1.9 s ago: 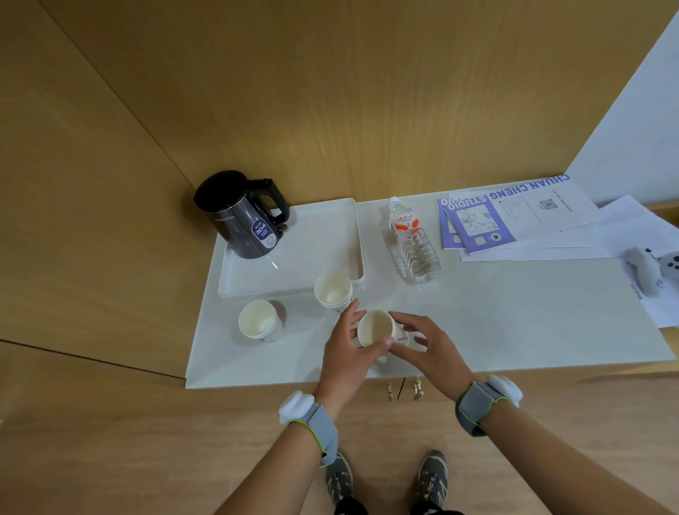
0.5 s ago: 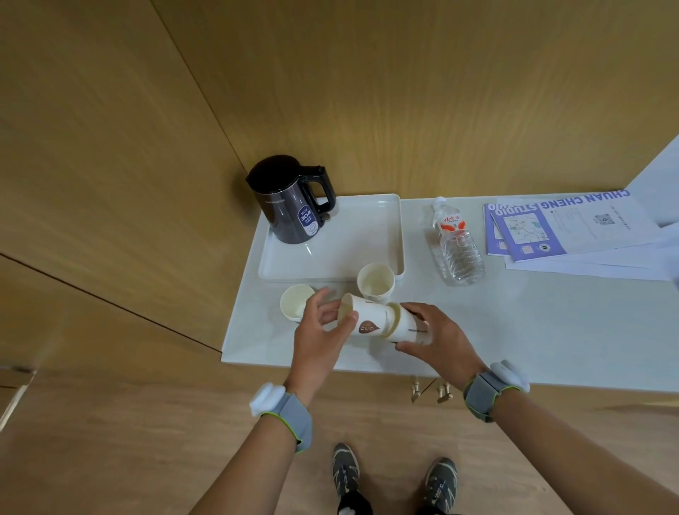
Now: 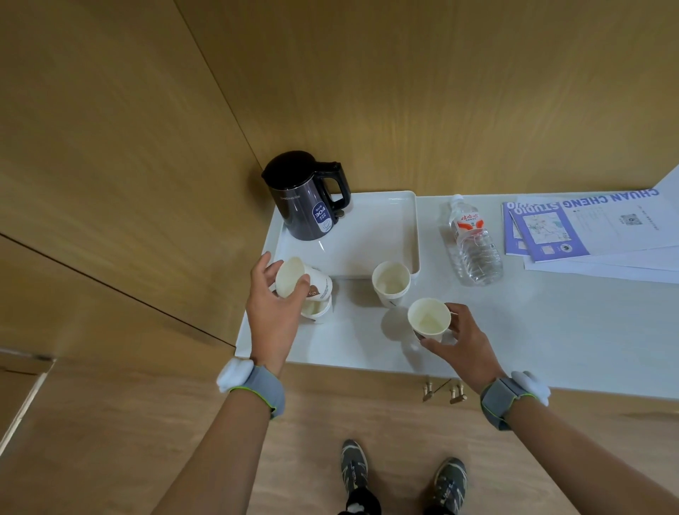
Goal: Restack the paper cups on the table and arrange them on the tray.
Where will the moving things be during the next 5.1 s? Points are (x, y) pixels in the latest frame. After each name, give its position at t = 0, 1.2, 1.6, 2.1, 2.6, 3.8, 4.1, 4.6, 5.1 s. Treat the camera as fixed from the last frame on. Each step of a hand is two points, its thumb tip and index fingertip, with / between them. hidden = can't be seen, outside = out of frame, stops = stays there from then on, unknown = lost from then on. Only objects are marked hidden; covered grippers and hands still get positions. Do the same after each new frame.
white paper cup: (299, 279) (311, 298) stops
white paper cup: (429, 321) (430, 322) (430, 322) (430, 322) (434, 323) (404, 254) (392, 260) (392, 272) (393, 278)
left hand: (304, 276)/(270, 254) (295, 284)/(287, 271) (321, 305)/(321, 283) (396, 330)/(396, 317) (421, 333)/(428, 320) (382, 258)/(383, 241) (373, 260)/(371, 249) (377, 278)/(381, 277) (384, 279)/(378, 277)
right hand: (422, 345)/(440, 312) (437, 323)/(444, 303) (483, 309)/(462, 300) (487, 324)/(458, 315) (475, 330)/(451, 320) (456, 244)/(426, 235) (437, 245)/(412, 242) (427, 257)/(408, 259) (418, 269)/(408, 267)

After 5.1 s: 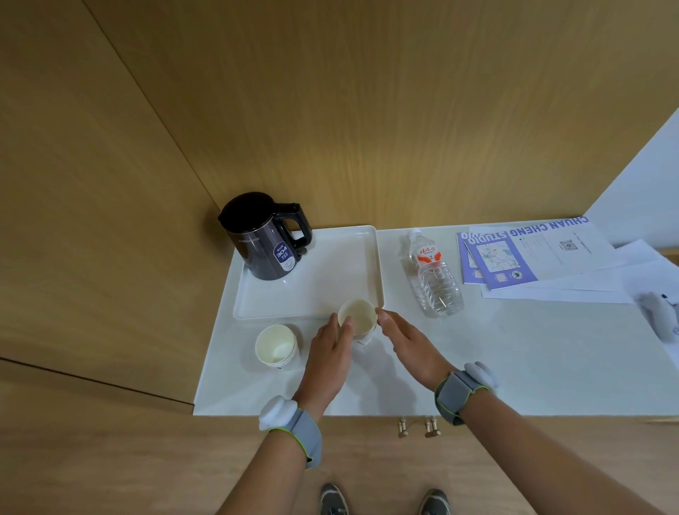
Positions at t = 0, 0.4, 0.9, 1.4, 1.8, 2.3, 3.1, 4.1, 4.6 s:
white paper cup: (358, 319) (357, 319) (357, 319) (357, 318) (359, 320) (365, 316) (362, 246) (340, 237) (332, 240)
white paper cup: (361, 332) (361, 332) (361, 332) (357, 322) (358, 321) (365, 315) (361, 238) (340, 230) (331, 234)
left hand: (348, 322)/(343, 318) (331, 320)/(330, 309) (333, 315)/(329, 304) (340, 294)/(342, 308) (347, 293)/(349, 316) (354, 293)/(356, 307) (346, 264)/(348, 246) (345, 254)/(332, 238) (334, 261)/(321, 239)
right hand: (381, 311)/(372, 307) (406, 306)/(391, 300) (419, 319)/(400, 318) (393, 313)/(383, 318) (385, 310)/(375, 321) (387, 301)/(375, 313) (373, 263)/(381, 243) (345, 243)/(349, 225) (341, 246)/(342, 233)

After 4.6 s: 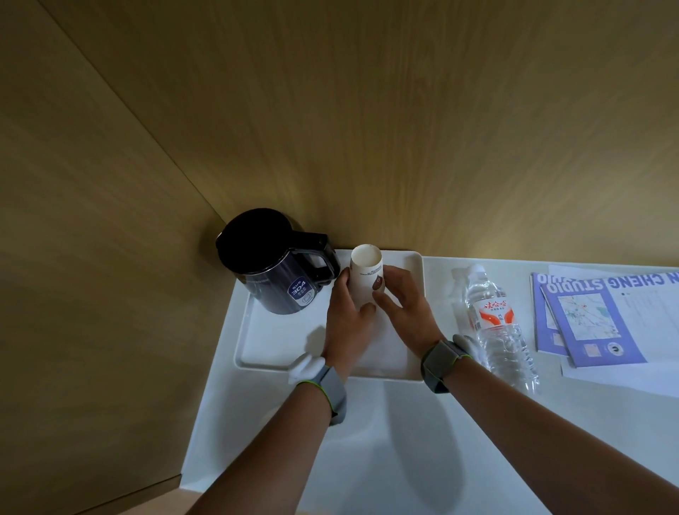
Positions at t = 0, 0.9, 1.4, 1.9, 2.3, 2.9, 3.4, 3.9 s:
white paper cup: (279, 430) (279, 430) (279, 430) (279, 430) (279, 430) (298, 444) (320, 433) (345, 363)
white paper cup: (280, 427) (280, 427) (280, 427) (280, 427) (280, 427) (298, 444) (326, 408) (346, 350)
left hand: (367, 307)/(350, 271) (363, 311)/(342, 267) (350, 321)/(352, 278) (262, 351)/(275, 345) (268, 385)/(272, 406) (287, 397)/(280, 428) (314, 403)/(312, 397) (327, 368)/(328, 356)
right hand: (377, 290)/(380, 271) (370, 291)/(379, 269) (381, 320)/(385, 303) (361, 398)/(350, 398) (329, 425)/(322, 435) (320, 434)/(316, 438) (343, 426)/(334, 415) (360, 379)/(361, 348)

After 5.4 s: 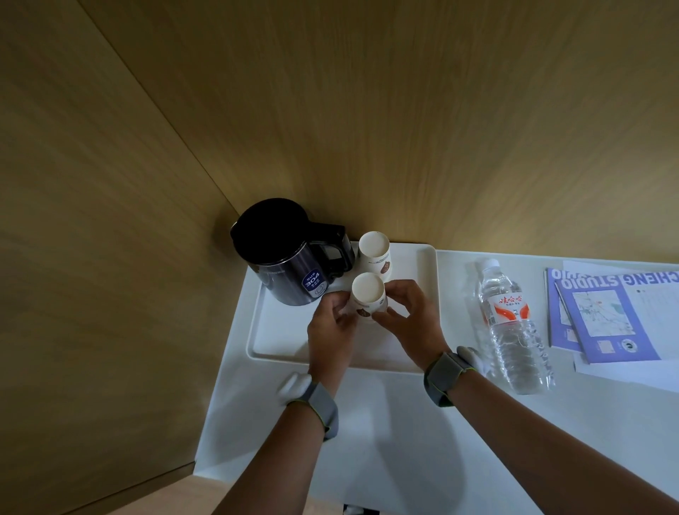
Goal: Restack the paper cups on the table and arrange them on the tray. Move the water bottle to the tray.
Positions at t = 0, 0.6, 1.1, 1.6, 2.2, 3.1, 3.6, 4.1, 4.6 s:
clear plastic water bottle: (512, 325) (512, 325) (512, 325) (512, 325) (515, 327) (505, 320) (481, 277) (434, 253) (429, 263)
left hand: (355, 315)/(351, 301) (354, 338)/(356, 327) (419, 347)/(423, 342) (494, 332)/(484, 320) (529, 333)/(518, 329) (500, 344)/(496, 310) (467, 312)/(465, 273) (429, 285)/(427, 251) (428, 289)/(418, 256)
right hand: (375, 316)/(385, 292) (401, 331)/(412, 302) (476, 331)/(483, 306) (555, 319)/(555, 300) (541, 303)/(525, 322) (539, 317)/(528, 298) (510, 283)/(515, 257) (461, 263)/(459, 242) (458, 264)/(455, 248)

